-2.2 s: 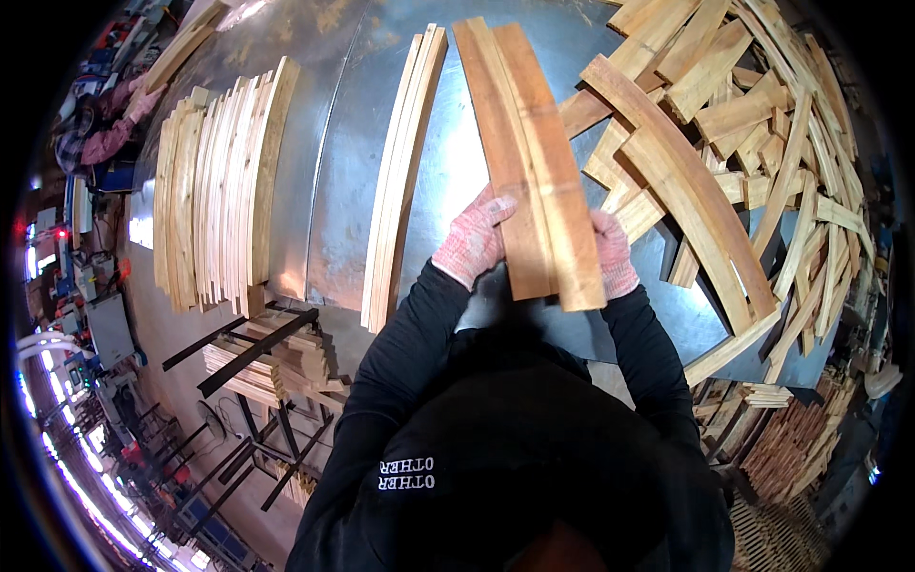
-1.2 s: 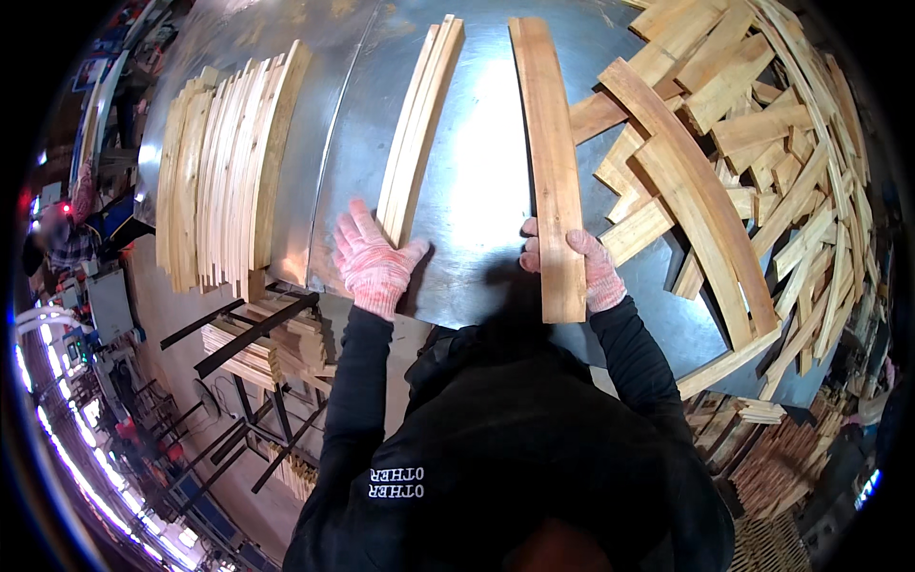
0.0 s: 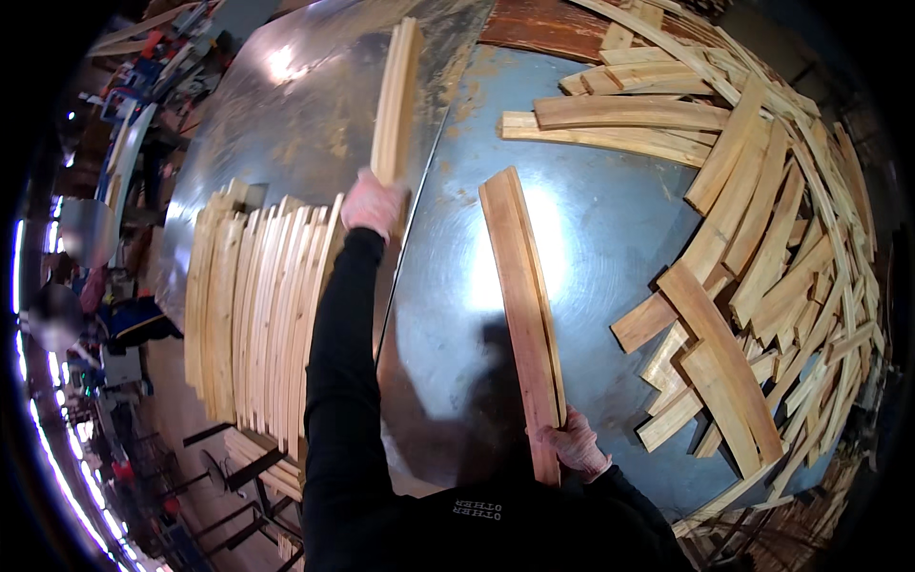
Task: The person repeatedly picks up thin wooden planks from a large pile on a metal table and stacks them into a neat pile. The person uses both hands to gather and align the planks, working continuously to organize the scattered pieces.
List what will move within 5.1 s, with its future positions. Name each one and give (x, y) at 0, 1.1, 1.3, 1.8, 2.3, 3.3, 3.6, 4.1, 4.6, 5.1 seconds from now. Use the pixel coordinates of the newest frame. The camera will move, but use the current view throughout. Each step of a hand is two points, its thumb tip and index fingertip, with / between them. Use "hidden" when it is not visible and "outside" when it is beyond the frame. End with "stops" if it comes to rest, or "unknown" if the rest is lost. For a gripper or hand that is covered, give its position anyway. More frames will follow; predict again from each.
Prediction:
small bundle of pale planks: (395, 107) (402, 59) stops
bunch of reddish-brown planks: (526, 315) (442, 125) (408, 85) (445, 56) (432, 79) stops
long reddish-brown plank: (726, 355) (726, 355) (726, 355) (719, 363) (615, 384) (582, 395) (590, 374) stops
wide pale plank: (726, 408) (726, 408) (726, 408) (726, 408) (726, 408) (726, 408) (643, 442) (649, 449) (494, 372) (481, 388)
pale wooden plank: (736, 495) (736, 495) (736, 495) (736, 495) (736, 495) (732, 498) (767, 508) (681, 438) stops
left hand: (398, 185)/(371, 184) (450, 206)/(447, 199) (402, 131)/(373, 122) (453, 105)/(417, 84) (611, 390)/(621, 368) (622, 399)/(598, 379) (626, 455)/(685, 431) (591, 464)/(582, 424) (479, 412)/(454, 406) (478, 452)/(450, 439)
right hand: (541, 431)/(537, 399) (587, 334)/(585, 313) (605, 364)/(601, 343) (712, 392)/(757, 353) (665, 429)/(706, 394) (695, 505)/(714, 513) (700, 539)/(736, 540) (690, 481)/(715, 451) (795, 274)/(816, 241) (781, 350)/(787, 306)

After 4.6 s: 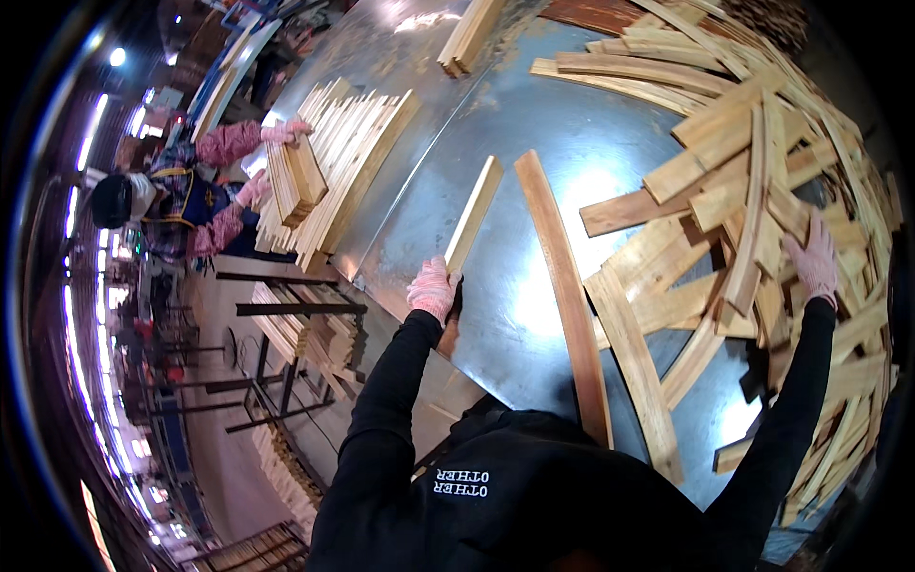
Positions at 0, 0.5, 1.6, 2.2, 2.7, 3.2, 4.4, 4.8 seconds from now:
long reddish-brown plank: (569, 293) (569, 293) (569, 293) (569, 293) (496, 245) (523, 275) (395, 286) (503, 250)
wide pale plank: (470, 225) (459, 238) (392, 178) (321, 180) hidden hidden hidden hidden
pale wooden plank: (636, 365) (636, 365) (636, 365) (636, 365) (636, 365) (580, 371) (439, 255) (508, 233)
knotty tan plank: hidden hidden (536, 211) (500, 236) hidden hidden hidden hidden
broad knotty pale plank: hidden hidden hidden hidden hidden hidden (663, 311) (718, 266)
left hand: (456, 275)/(438, 264) (443, 311)/(426, 296) (400, 247)/(389, 243) (455, 242)/(472, 247) (504, 322)/(513, 315) (542, 328)/(552, 327) (426, 206)/(427, 204) (501, 268)/(477, 244)
right hand: (792, 238)/(815, 206) (761, 291)/(764, 236) (550, 306)/(580, 270) (529, 310)/(550, 293) (520, 273)/(542, 262) (558, 347)/(586, 321) (662, 322)/(657, 283) (783, 241)/(765, 186)

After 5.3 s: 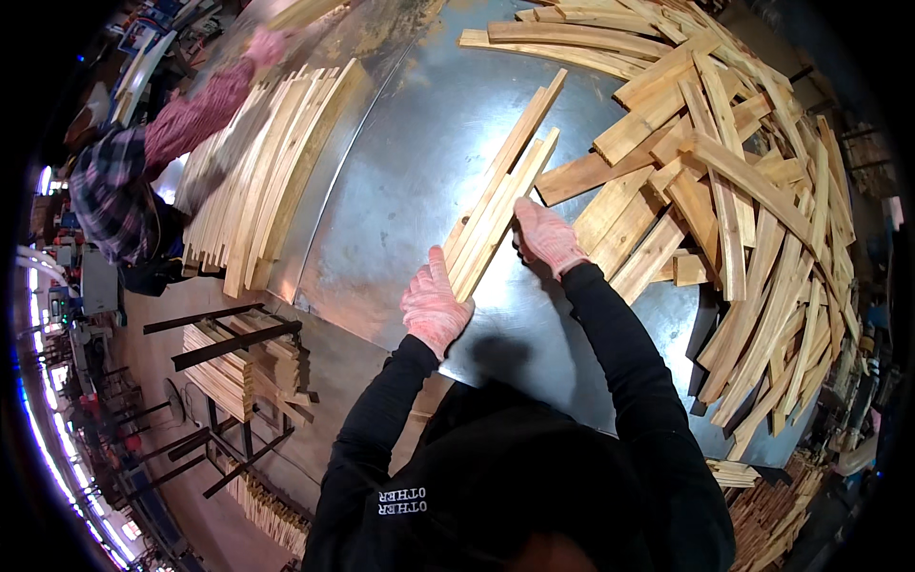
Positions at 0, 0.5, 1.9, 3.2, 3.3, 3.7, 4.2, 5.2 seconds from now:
long reddish-brown plank: (493, 186) (499, 221) (533, 138) hidden hidden hidden hidden hidden
pale wooden plank: (500, 207) (458, 227) hidden hidden hidden hidden hidden hidden
broad knotty pale plank: (510, 212) (475, 243) (530, 158) (558, 244) (556, 245) (555, 236) (553, 222) hidden
pink-streaked plank: (719, 186) (719, 186) hidden (720, 186) (686, 193) (563, 268) (557, 258) (654, 196)
narrow pale plank: hidden hidden hidden (747, 169) (747, 169) (747, 151) (672, 187) outside
left hand: (475, 304)/(436, 254) (453, 307)/(432, 286) (555, 252)/(559, 238) (583, 308)/(575, 297) (581, 304)/(576, 295) (586, 308)/(580, 299) (593, 311)/(576, 290) (572, 20)/(556, 39)
right hand: (519, 202)/(522, 219) (466, 289)/(497, 260) (562, 129)/(565, 99) (670, 248)/(705, 227) (645, 279)/(672, 247) (694, 212)/(728, 192) (664, 301)/(683, 254) (613, 349)/(625, 310)

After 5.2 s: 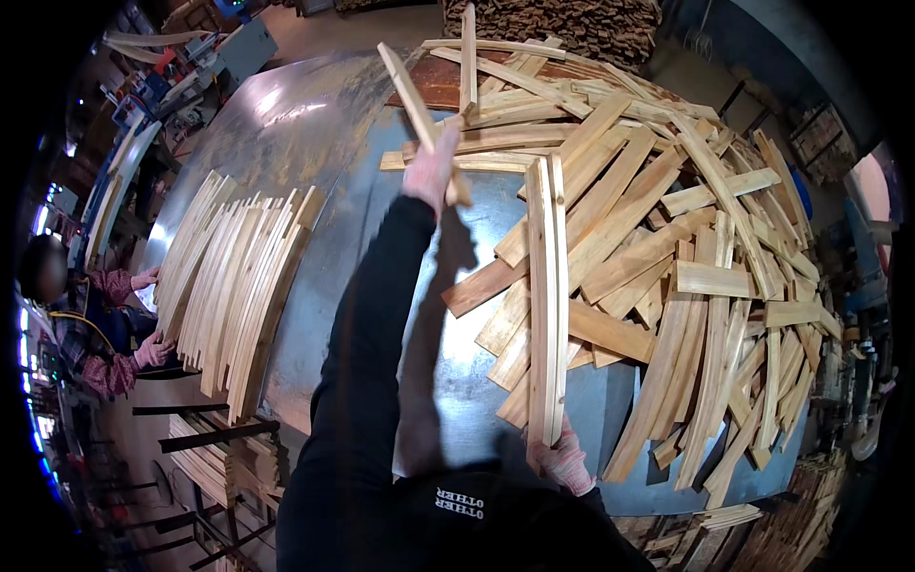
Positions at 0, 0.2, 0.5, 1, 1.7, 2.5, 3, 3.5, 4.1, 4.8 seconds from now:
pink-streaked plank: (543, 293) (515, 266) (483, 309) (482, 326) (476, 320) hidden hidden hidden hidden hidden
narrow pale plank: (420, 122) (476, 258) (475, 338) (467, 355) (471, 373) (369, 358) hidden hidden hidden hidden
bundle of mixed pale and tan planks: hidden hidden hidden (505, 378) (497, 365) (437, 362) (378, 347) (404, 383) (382, 349) (369, 332)
left hand: (448, 143)/(445, 160) (479, 322)/(477, 308) (481, 402)/(489, 382) (461, 396)/(469, 391) (498, 394)/(494, 383) (381, 417)/(376, 408) (374, 434)/(331, 395) (570, 424)/(572, 411) (373, 426)/(341, 399) (401, 407)/(346, 369)
right hand: (530, 437)/(541, 400) (506, 407)/(525, 364) (610, 411)/(649, 392) (512, 419)/(522, 398) (523, 421)/(551, 366) (428, 385)/(431, 367) (631, 365)/(662, 356) (666, 380)/(706, 363) (588, 439)/(563, 408) (409, 369)/(442, 353)

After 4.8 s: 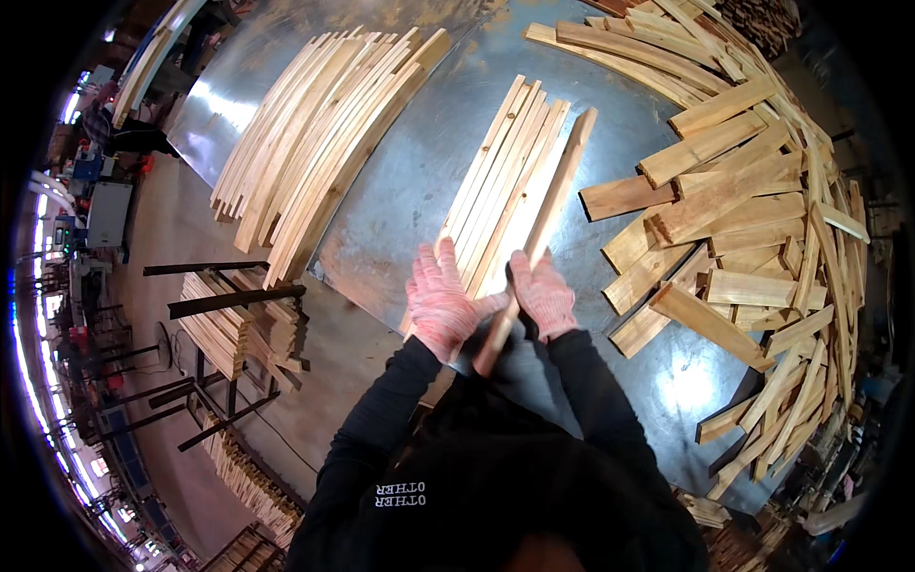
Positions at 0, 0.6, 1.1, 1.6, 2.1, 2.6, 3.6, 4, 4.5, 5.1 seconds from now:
bundle of mixed pale and tan planks: (503, 200) (491, 220) (491, 224) (493, 223) (487, 232) (487, 232) (487, 232) (487, 232) (493, 222) (453, 195)
pale knotted plank: hidden hidden hidden (495, 225) (583, 197) (571, 260) (583, 228) (322, 123) (311, 150) (311, 150)
long tan plank: hidden hidden hidden (509, 234) (652, 245) (605, 426) (708, 178) (717, 99) stops
left hand: (497, 299)/(438, 240) (445, 312)/(389, 277) (400, 338)/(419, 340) (392, 378)/(409, 369) (558, 347)/(562, 333) (533, 372)/(527, 357) (560, 396)/(537, 345) (301, 209)/(280, 197) (409, 258)/(370, 201) (412, 253)/(456, 249)
right hand: (514, 257)/(547, 249) (560, 99)/(571, 80) (531, 93)/(540, 77) (551, 87)/(594, 72) (703, 193)/(694, 170) (622, 424)/(607, 425) (586, 273)/(584, 248) (557, 265)/(590, 247) (530, 244)/(552, 243) (493, 239)/(495, 221)

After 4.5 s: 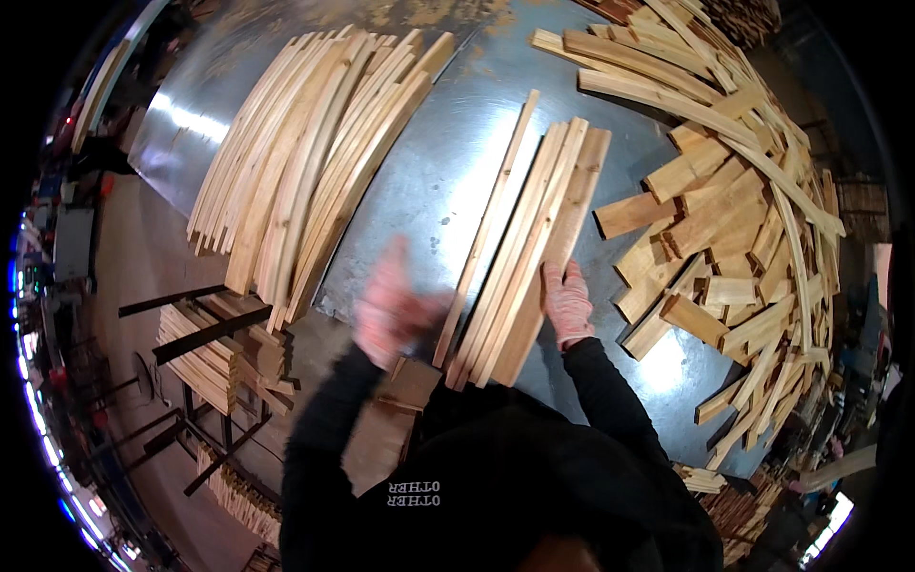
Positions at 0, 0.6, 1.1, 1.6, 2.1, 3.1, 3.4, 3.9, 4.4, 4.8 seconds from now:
bundle of mixed pale and tan planks: (522, 250) (490, 229) (415, 182) (388, 176) stops
long tan plank: (722, 126) (722, 126) (722, 126) (686, 101) (675, 239) (702, 324) (697, 318) (714, 322) (713, 345) (704, 349)
bunch of light wooden planks: hidden hidden hidden hidden hidden (802, 332) (793, 332) (743, 314) (719, 328) (714, 338)
slim pale plank: hidden hidden hidden hidden hidden hidden hidden (783, 389) (784, 378) (788, 320)
left hand: (440, 292)/(396, 235) (448, 289)/(487, 279) (386, 295)/(358, 283) (458, 255)/(427, 207) (634, 241)/(629, 245) (666, 309)/(655, 298) (668, 329)/(662, 312) (678, 312)/(667, 302) (685, 326)/(676, 314) (680, 336)/(670, 318)
right hand: (549, 265)/(564, 260) (519, 265)/(513, 243) (397, 267)/(424, 236) (631, 93)/(636, 75) (767, 239)/(790, 228) (739, 318)/(768, 311) (764, 332)/(785, 337) (694, 373)/(716, 344) (746, 374)/(755, 390) (744, 305)/(761, 330)

